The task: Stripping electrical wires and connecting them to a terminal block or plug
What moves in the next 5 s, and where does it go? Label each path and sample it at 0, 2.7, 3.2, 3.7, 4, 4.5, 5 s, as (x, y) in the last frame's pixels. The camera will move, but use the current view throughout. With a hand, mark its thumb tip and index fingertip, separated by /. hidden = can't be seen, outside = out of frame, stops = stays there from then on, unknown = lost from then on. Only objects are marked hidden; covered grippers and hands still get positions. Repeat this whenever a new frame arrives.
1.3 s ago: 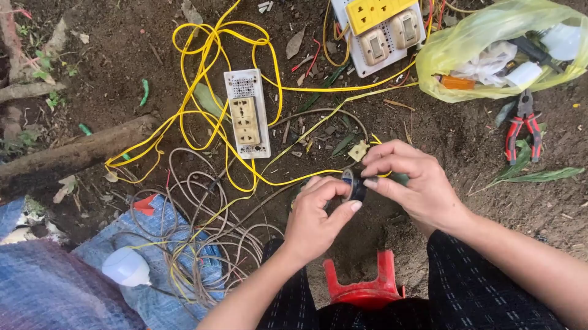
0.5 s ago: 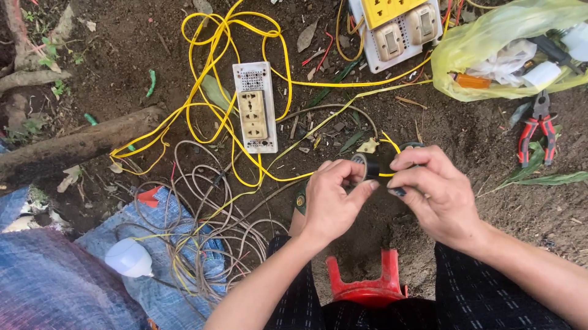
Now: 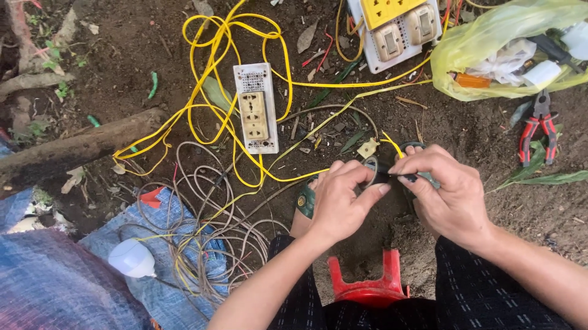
black electrical tape roll: (369, 172) hidden hidden (358, 238) (367, 225) (333, 151) (318, 118)
strip of black tape: hidden hidden hidden (423, 198) (431, 191) (429, 155) (428, 133)
left hand: (386, 187)/(377, 188) (321, 29)/(316, 39) unknown
right hand: (404, 173)/(398, 174) (401, 160)/(402, 153) (400, 166)/(398, 156) (456, 188)/(443, 191) (457, 169)/(447, 170) (498, 166)/(502, 173) (428, 134)/(428, 133)

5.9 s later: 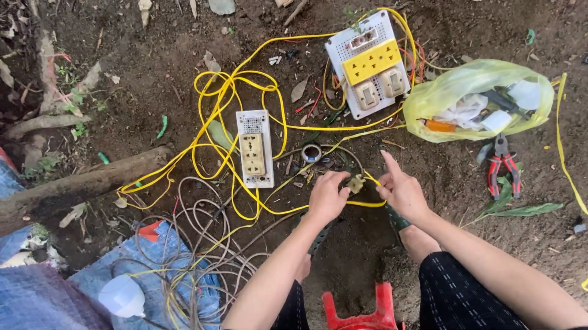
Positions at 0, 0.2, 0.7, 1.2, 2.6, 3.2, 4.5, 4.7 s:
beige electrical plug: (355, 184) (369, 166) (361, 223) (351, 230) (357, 239) (353, 229) (355, 238) (356, 238)
yellow electrical cable: (354, 204) (350, 198) (296, 214) (326, 196) (329, 203) stops
strip of black tape: (383, 160) (379, 150) (386, 190) (427, 207) (396, 262) hidden (384, 230) (378, 231)
left hand: (348, 191)/(349, 174) (355, 201)/(351, 167) (360, 229)/(362, 219) (359, 239)/(361, 220) (364, 250)/(368, 230) (359, 238)/(362, 220) (361, 249)/(363, 229) (360, 250)/(361, 230)
right hand: (378, 192)/(383, 154) (379, 202)/(385, 158) (393, 249)/(390, 185) (433, 229)/(439, 208) (395, 265)/(399, 261) (386, 246)/(382, 237) (373, 235)/(377, 230) (376, 237)/(376, 227)

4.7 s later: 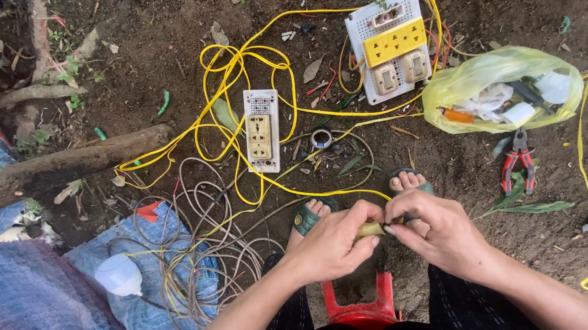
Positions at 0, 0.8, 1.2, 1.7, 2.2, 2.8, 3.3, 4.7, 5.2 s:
beige electrical plug: (369, 229) hidden hidden (357, 235) (345, 229) (333, 222) (333, 235) (337, 227) (344, 230)
yellow electrical cable: (340, 192) (338, 200) (337, 200) (335, 196) (327, 206) (340, 192) stops
strip of black tape: (393, 223) (379, 214) (373, 219) (360, 213) (359, 218) (353, 220) (355, 223) (359, 227) hidden
left hand: (374, 241)/(375, 221) (377, 237)/(373, 235) (372, 237)/(369, 240) (363, 225)/(360, 226) (367, 228)/(360, 230) (356, 229)/(349, 219) (350, 220)/(351, 217) (359, 237)/(357, 228) (358, 233)/(362, 234)
right hand: (390, 229)/(391, 219) (379, 239)/(374, 213) (382, 245)/(364, 195) (370, 233)/(370, 230) (381, 234)/(371, 231) (375, 235)/(379, 220) (379, 232)/(372, 232) (379, 245)/(370, 233) (376, 239)/(373, 231)

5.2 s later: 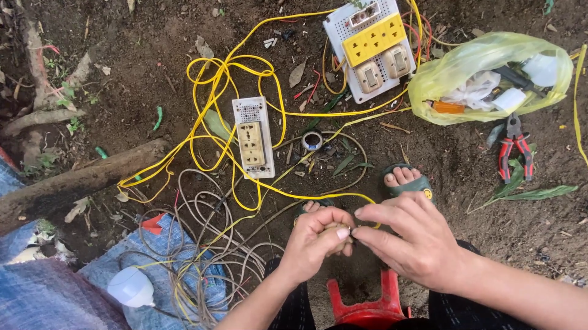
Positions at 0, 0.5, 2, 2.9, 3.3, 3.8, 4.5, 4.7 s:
beige electrical plug: (334, 230) hidden (338, 243) (337, 229) (330, 229) (334, 230) (337, 237) (336, 239)
strip of black tape: hidden hidden (359, 241) (357, 229) (350, 225) (355, 229) (361, 233) (361, 236)
left hand: (348, 232)/(354, 233) (350, 234)/(355, 233) (347, 230)/(356, 230) (350, 233)/(354, 230) (347, 232)/(349, 232) (349, 231)/(349, 232) (351, 243)/(347, 230) (350, 246)/(347, 233)
right hand: (362, 238)/(359, 230) (363, 230)/(368, 234) (365, 234)/(358, 228) (359, 229)/(358, 221) (360, 237)/(357, 221) (355, 237)/(378, 236) (363, 236)/(355, 230) (360, 239)/(357, 232)

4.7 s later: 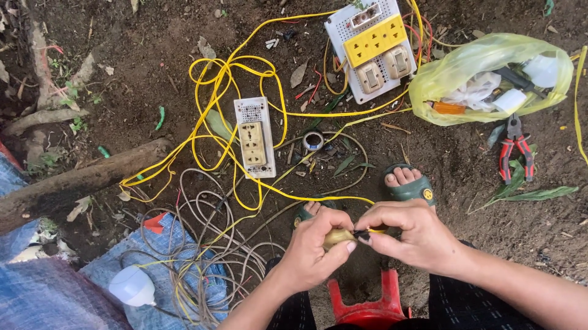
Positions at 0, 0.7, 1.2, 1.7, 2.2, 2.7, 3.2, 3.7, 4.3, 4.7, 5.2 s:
beige electrical plug: (337, 237) (338, 234) (339, 232) (335, 234) hidden hidden hidden (323, 220) (331, 240) (335, 229) hidden
yellow electrical cable: (331, 198) (323, 204) (325, 198) (326, 198) (326, 202) (321, 207) (319, 207) (305, 198) (321, 200) (315, 197) (316, 196)
strip of black tape: (362, 235) (360, 217) (355, 219) (353, 223) (357, 227) (353, 223) (349, 219) (348, 218) (346, 217) (345, 217) (347, 222)
left hand: (351, 244)/(347, 232) (354, 238)/(358, 234) (349, 233)/(345, 227) (350, 236)/(344, 228) (351, 234)/(349, 232) (353, 241)/(345, 243) (352, 234)/(347, 233) (339, 219)/(332, 217) (347, 224)/(349, 224) (338, 206)/(347, 214) (343, 210)/(345, 220)
right hand: (361, 237)/(358, 230) (366, 229)/(374, 232) (354, 227)/(361, 219) (366, 230)/(367, 240) (359, 227)/(355, 229) (344, 230)/(358, 235) (353, 229)/(358, 225) (354, 218)/(343, 208) (358, 237)/(351, 235) (357, 225)/(347, 228) (353, 221)/(346, 222)

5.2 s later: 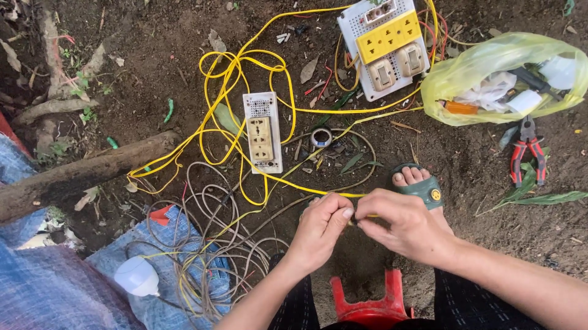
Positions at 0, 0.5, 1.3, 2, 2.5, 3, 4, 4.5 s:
beige electrical plug: hidden hidden hidden (338, 224) (341, 234) (345, 235) (332, 226) (336, 232)
yellow electrical cable: (323, 192) (311, 196) (313, 194) (345, 186) (339, 188) (343, 184) (336, 187) (336, 188)
strip of black tape: (354, 219) (355, 212) (354, 211) (347, 209) (352, 222) (354, 224) (345, 210) (352, 219)
left hand: (350, 207)/(351, 217) (350, 215)/(350, 220) (354, 224)/(350, 218) (334, 201)/(338, 195) (341, 208)/(344, 206) (348, 215)/(345, 213) (336, 205)/(346, 207) (343, 209)/(354, 212)
right hand: (359, 218)/(353, 219) (357, 220)/(363, 197) (356, 221)/(358, 209) (367, 226)/(366, 202) (362, 224)/(351, 219) (362, 226)/(360, 221) (372, 214)/(363, 209) (367, 224)/(359, 223)

